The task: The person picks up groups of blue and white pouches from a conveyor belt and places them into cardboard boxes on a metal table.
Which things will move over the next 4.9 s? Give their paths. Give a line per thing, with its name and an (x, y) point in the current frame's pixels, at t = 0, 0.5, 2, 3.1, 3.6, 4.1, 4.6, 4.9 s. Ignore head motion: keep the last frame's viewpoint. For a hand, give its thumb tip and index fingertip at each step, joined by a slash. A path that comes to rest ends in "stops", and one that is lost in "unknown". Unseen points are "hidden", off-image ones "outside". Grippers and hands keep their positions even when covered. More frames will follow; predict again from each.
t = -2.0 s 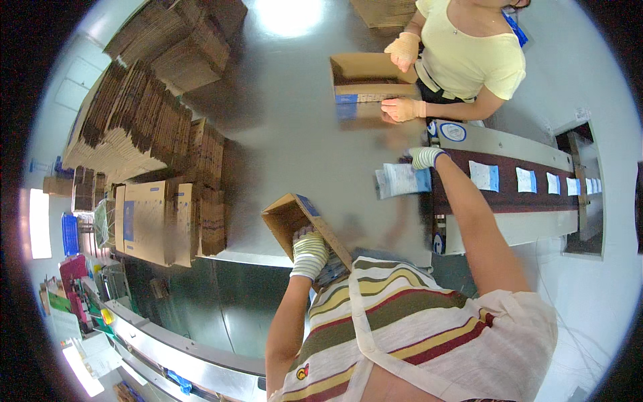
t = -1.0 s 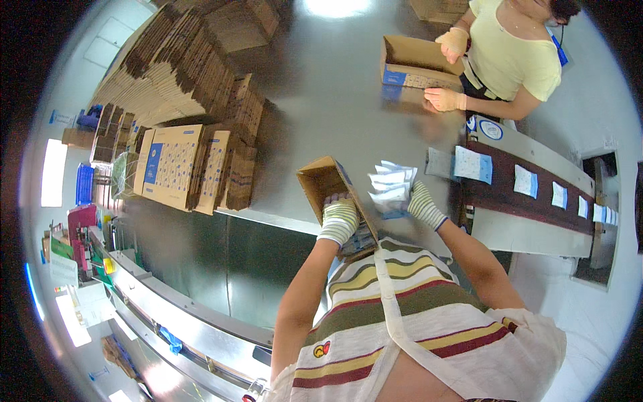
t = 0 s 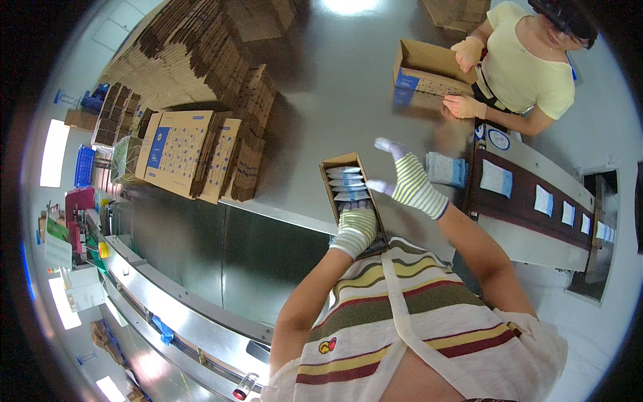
narrow cardboard box with blue label: (353, 201) (353, 187) outside stops
narrow cardboard box with blue label: (175, 151) (175, 151) (174, 150) (364, 198) (356, 187) (356, 207) (352, 202) (346, 195)
bunch of blue and white pouches: (348, 185) (346, 156) outside hidden hidden hidden hidden hidden
left hand: (372, 218)/(367, 211) (337, 210)/(330, 216) (232, 133)/(223, 109) (291, 209)/(283, 195) (317, 206)/(297, 191) (312, 206)/(288, 193) (348, 209)/(329, 223) (346, 184)/(337, 197)
right hand: (372, 182)/(381, 141) (378, 209)/(377, 193) (381, 209)/(381, 197) (450, 140)/(417, 142) (406, 163)/(412, 141) (390, 206)/(401, 181) (378, 201)/(388, 193) (378, 179)/(379, 176)

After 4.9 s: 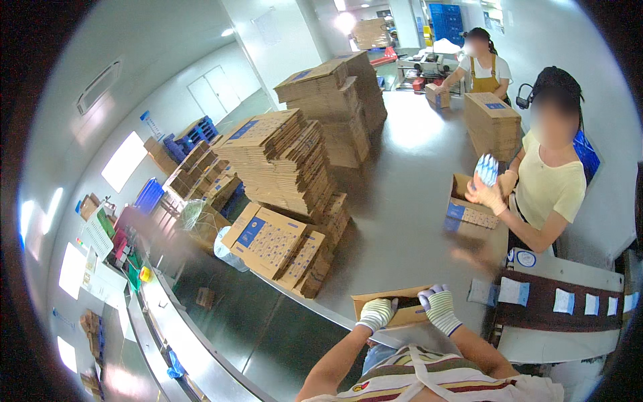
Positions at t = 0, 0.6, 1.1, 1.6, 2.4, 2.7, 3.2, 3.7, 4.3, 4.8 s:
narrow cardboard box with blue label: (395, 309) (397, 308) (415, 298) (402, 309) (395, 294) (393, 296) (395, 296) (395, 294) (386, 296) (388, 296)
left hand: (397, 300)/(387, 309) (408, 320)/(402, 308) (408, 328)/(406, 311) (358, 337)/(349, 327) (386, 341)/(393, 329) (384, 339)/(384, 337) (393, 338)/(390, 336) (402, 337)/(401, 333) (398, 342)/(395, 336) (397, 340)/(396, 336)
right hand: (422, 298)/(424, 296) (429, 291)/(435, 285) (422, 312)/(433, 294) (397, 321)/(397, 319) (392, 314)/(396, 304) (381, 331)/(386, 318) (386, 329)/(390, 323) (404, 310)/(408, 303) (425, 316)/(427, 311) (458, 311)/(462, 309)

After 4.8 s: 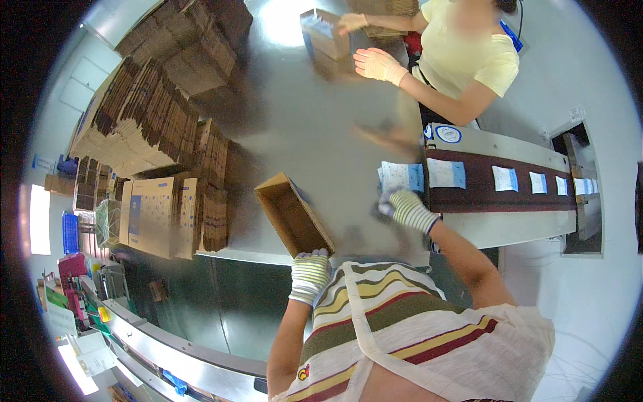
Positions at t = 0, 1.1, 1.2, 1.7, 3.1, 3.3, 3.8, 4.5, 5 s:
narrow cardboard box with blue label: (294, 216) (293, 214) (294, 213) (286, 213) (301, 238) (311, 232) (307, 231) (306, 235) (319, 239)
bunch of blue and white pouches: (402, 178) (367, 215) (361, 210) (293, 244) (322, 263) (331, 267) hidden hidden hidden
bunch of blue and white pouches: hidden (404, 180) (404, 180) (404, 180) (404, 180) (404, 180) (408, 178) (359, 241) (302, 224)
left hand: (325, 263)/(322, 258) (327, 261)/(325, 247) (327, 261)/(325, 246) (334, 265)/(331, 255) (323, 234)/(323, 231) (331, 243)/(327, 241) (329, 256)/(328, 249) (330, 257)/(328, 252) (340, 244)/(337, 234)
right hand: (383, 208)/(386, 203) (370, 228)/(367, 210) (364, 223)/(361, 206) (301, 233)/(298, 228) (337, 252)/(332, 239) (351, 236)/(347, 213) (414, 165)/(404, 155) (366, 240)/(362, 231) (311, 230)/(302, 210)

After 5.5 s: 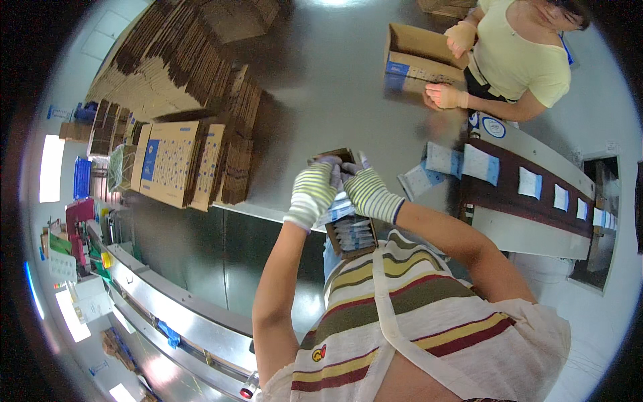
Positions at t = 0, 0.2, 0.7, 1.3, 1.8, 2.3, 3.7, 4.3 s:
narrow cardboard box with blue label: (344, 205) (350, 195) (354, 185) (340, 197) (331, 206) (336, 204) (329, 208) (334, 213)
bunch of blue and white pouches: (340, 204) (346, 206) (356, 223) (353, 227) (353, 228) (353, 228) hidden (349, 209)
bunch of blue and white pouches: (431, 171) (431, 171) (433, 169) (394, 203) (388, 216) (405, 202) (331, 177) (334, 181)
left hand: (337, 171)/(334, 166) (349, 173)/(343, 172) (351, 203)/(348, 194) (354, 202)/(351, 189) (351, 200)/(350, 187) (352, 197)/(351, 183) (366, 213)/(360, 203) (341, 230)/(324, 214)
right hand: (354, 205)/(345, 177) (373, 217)/(368, 173) (449, 160)/(449, 142) (415, 214)/(412, 194) (396, 221)/(393, 212) (408, 200)/(393, 196) (359, 190)/(356, 140) (333, 179)/(324, 164)

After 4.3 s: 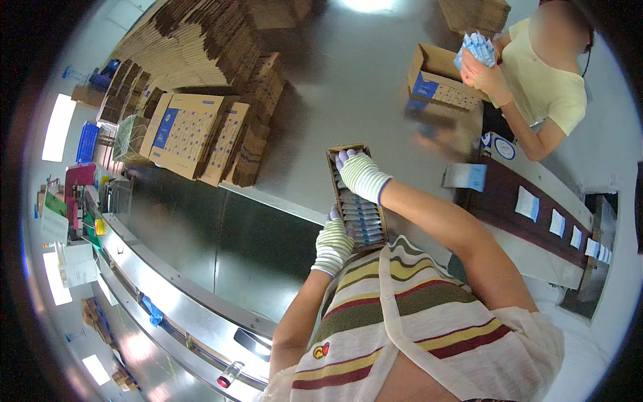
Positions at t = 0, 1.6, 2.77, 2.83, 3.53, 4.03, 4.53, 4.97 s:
narrow cardboard box with blue label: (357, 199) outside outside stops
narrow cardboard box with blue label: (182, 135) (182, 135) (184, 132) (182, 141) (199, 146) (377, 190) (364, 192) (364, 197)
bunch of blue and white pouches: (349, 176) outside hidden hidden hidden hidden hidden hidden
left hand: (347, 227)/(332, 209) (273, 197)/(266, 183) (222, 132)/(221, 111) (219, 130)/(220, 112) (234, 153)/(231, 127) (308, 204)/(300, 187) (313, 181)/(291, 180) (325, 212)/(309, 189)
right hand: (346, 175)/(339, 159) (354, 59)/(364, 35) (389, 222)/(391, 209) (391, 222)/(392, 209) (383, 215)/(382, 204) (461, 149)/(440, 142) (419, 164)/(421, 159) (392, 189)/(410, 162)

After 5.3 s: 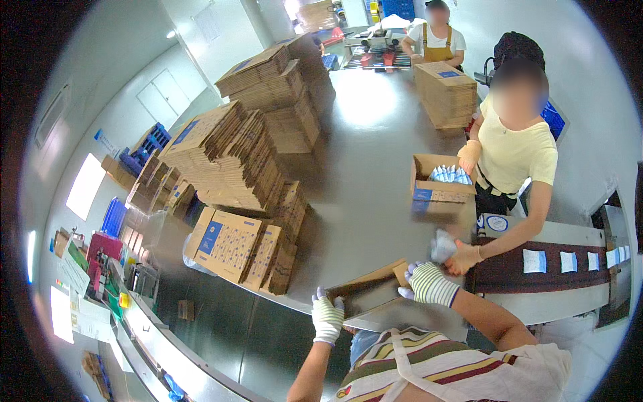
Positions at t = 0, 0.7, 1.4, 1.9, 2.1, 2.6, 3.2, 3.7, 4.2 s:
narrow cardboard box with blue label: (372, 296) (371, 287) (390, 267) (375, 292) (374, 284) (359, 272) (359, 270) (359, 270) (351, 267)
bunch of blue and white pouches: hidden hidden (457, 263) (457, 263) (457, 263) (448, 261) (452, 264) (416, 303) (389, 279)
left hand: (338, 300)/(319, 287) (375, 274)/(368, 279) (387, 294)/(377, 275) (331, 326)/(324, 314) (341, 322)/(349, 305) (364, 315)/(365, 297) (368, 311)/(369, 295) (368, 313)/(368, 295) (368, 314)/(368, 307)
right hand: (402, 290)/(414, 276) (404, 274)/(402, 267) (408, 282)/(418, 262) (371, 307)/(371, 305) (376, 297)/(375, 295) (452, 261)/(453, 253) (459, 262)/(456, 250) (416, 306)/(412, 299) (397, 283)/(388, 270)

